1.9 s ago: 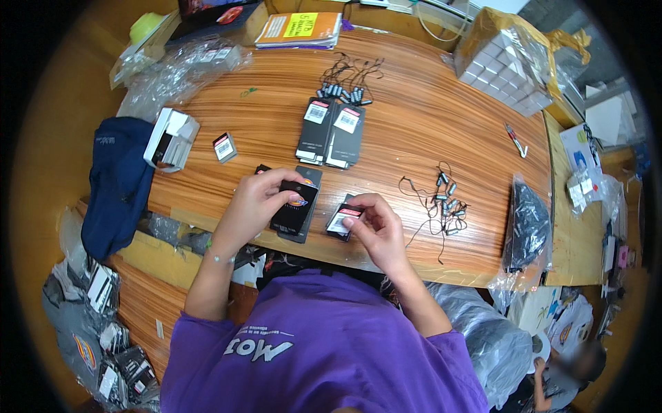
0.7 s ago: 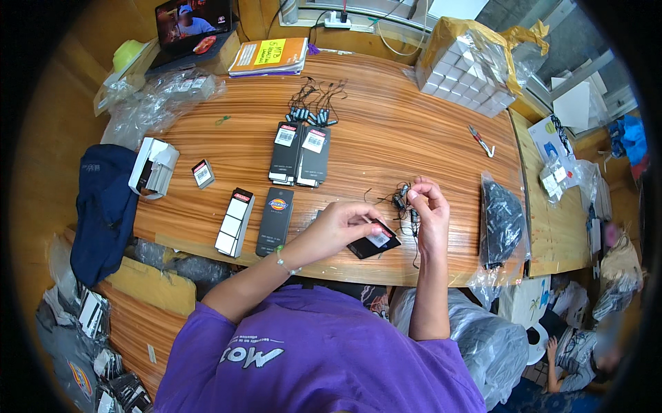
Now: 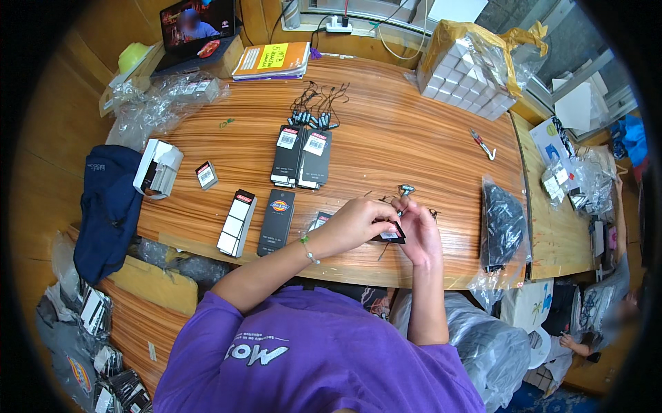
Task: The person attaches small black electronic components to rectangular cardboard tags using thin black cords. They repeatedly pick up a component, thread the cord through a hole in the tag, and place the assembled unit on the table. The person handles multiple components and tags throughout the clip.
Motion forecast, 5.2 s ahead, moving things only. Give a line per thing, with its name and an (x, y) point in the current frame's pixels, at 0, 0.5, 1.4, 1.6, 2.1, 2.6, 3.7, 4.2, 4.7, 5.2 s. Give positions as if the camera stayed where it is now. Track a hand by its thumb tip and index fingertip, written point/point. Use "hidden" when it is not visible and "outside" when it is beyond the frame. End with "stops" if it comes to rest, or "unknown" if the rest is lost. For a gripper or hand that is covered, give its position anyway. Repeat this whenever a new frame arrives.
black cardboard logo tag: (388, 233) (367, 209) (358, 197) (366, 194) (357, 205) (357, 215) (384, 214) (354, 222) stops
small barcode tag: (390, 231) (373, 201) hidden hidden hidden hidden hidden hidden hidden hidden
black cord with small seal component: (401, 214) (399, 203) (374, 182) (375, 185) (375, 193) (371, 197) hidden hidden hidden hidden
long tag with white labels: (236, 222) (236, 222) (236, 222) (236, 222) (236, 222) (236, 222) (237, 221) (323, 208) (349, 203) (360, 198)
left hand: (394, 229)/(396, 223) (371, 195)/(375, 182) (362, 191)/(362, 184) (367, 201)/(368, 191) (362, 206)/(363, 197) (358, 203)/(364, 195) (239, 215)/(241, 182) (331, 204)/(324, 188) (348, 207)/(353, 193) (348, 205)/(356, 197)
right hand: (413, 203)/(407, 201) (433, 183)/(428, 184) (373, 192)/(374, 195) (375, 191)/(372, 195) (370, 194)/(382, 189) (374, 200)/(373, 197) (429, 197)/(429, 189) (356, 204)/(365, 185) (368, 201)/(382, 187) (367, 198)/(373, 181)

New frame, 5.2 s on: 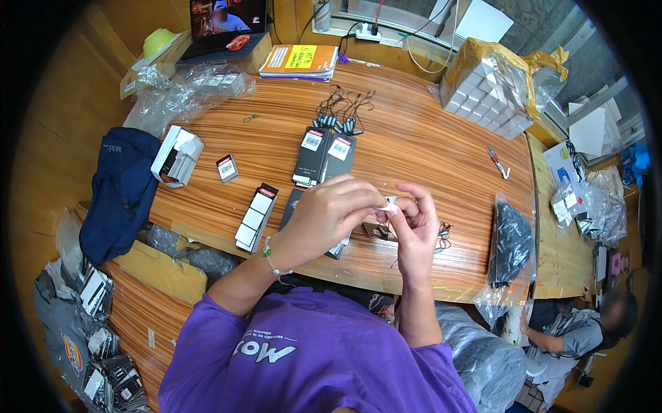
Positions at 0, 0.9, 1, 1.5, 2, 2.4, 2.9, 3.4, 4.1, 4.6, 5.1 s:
black cardboard logo tag: (379, 230) (385, 215) (389, 215) (384, 208) (380, 198) (380, 209) (393, 214) (370, 215) (373, 226) (374, 231) hidden
black cord with small seal component: hidden (382, 211) (381, 210) (385, 209) (374, 193) (373, 196) (383, 206) (370, 200) (378, 206) (379, 210) hidden
left hand: (372, 211)/(381, 204) (361, 204)/(364, 203) (367, 208)/(368, 204) (379, 208)/(376, 197) (373, 203)/(373, 201) (362, 191)/(355, 203) (384, 210)/(372, 196) (376, 210)/(372, 194) (376, 212)/(372, 206) (376, 214)/(371, 210) (348, 218)/(340, 220)
right hand: (391, 206)/(397, 190) (451, 189)/(442, 189) (448, 187)/(440, 187) (453, 190)/(448, 186) (467, 190)/(465, 185) (470, 194)/(470, 191) (477, 198)/(476, 195) (420, 200)/(422, 187) (394, 208)/(401, 200) (392, 210)/(403, 202) (372, 240)/(377, 229)

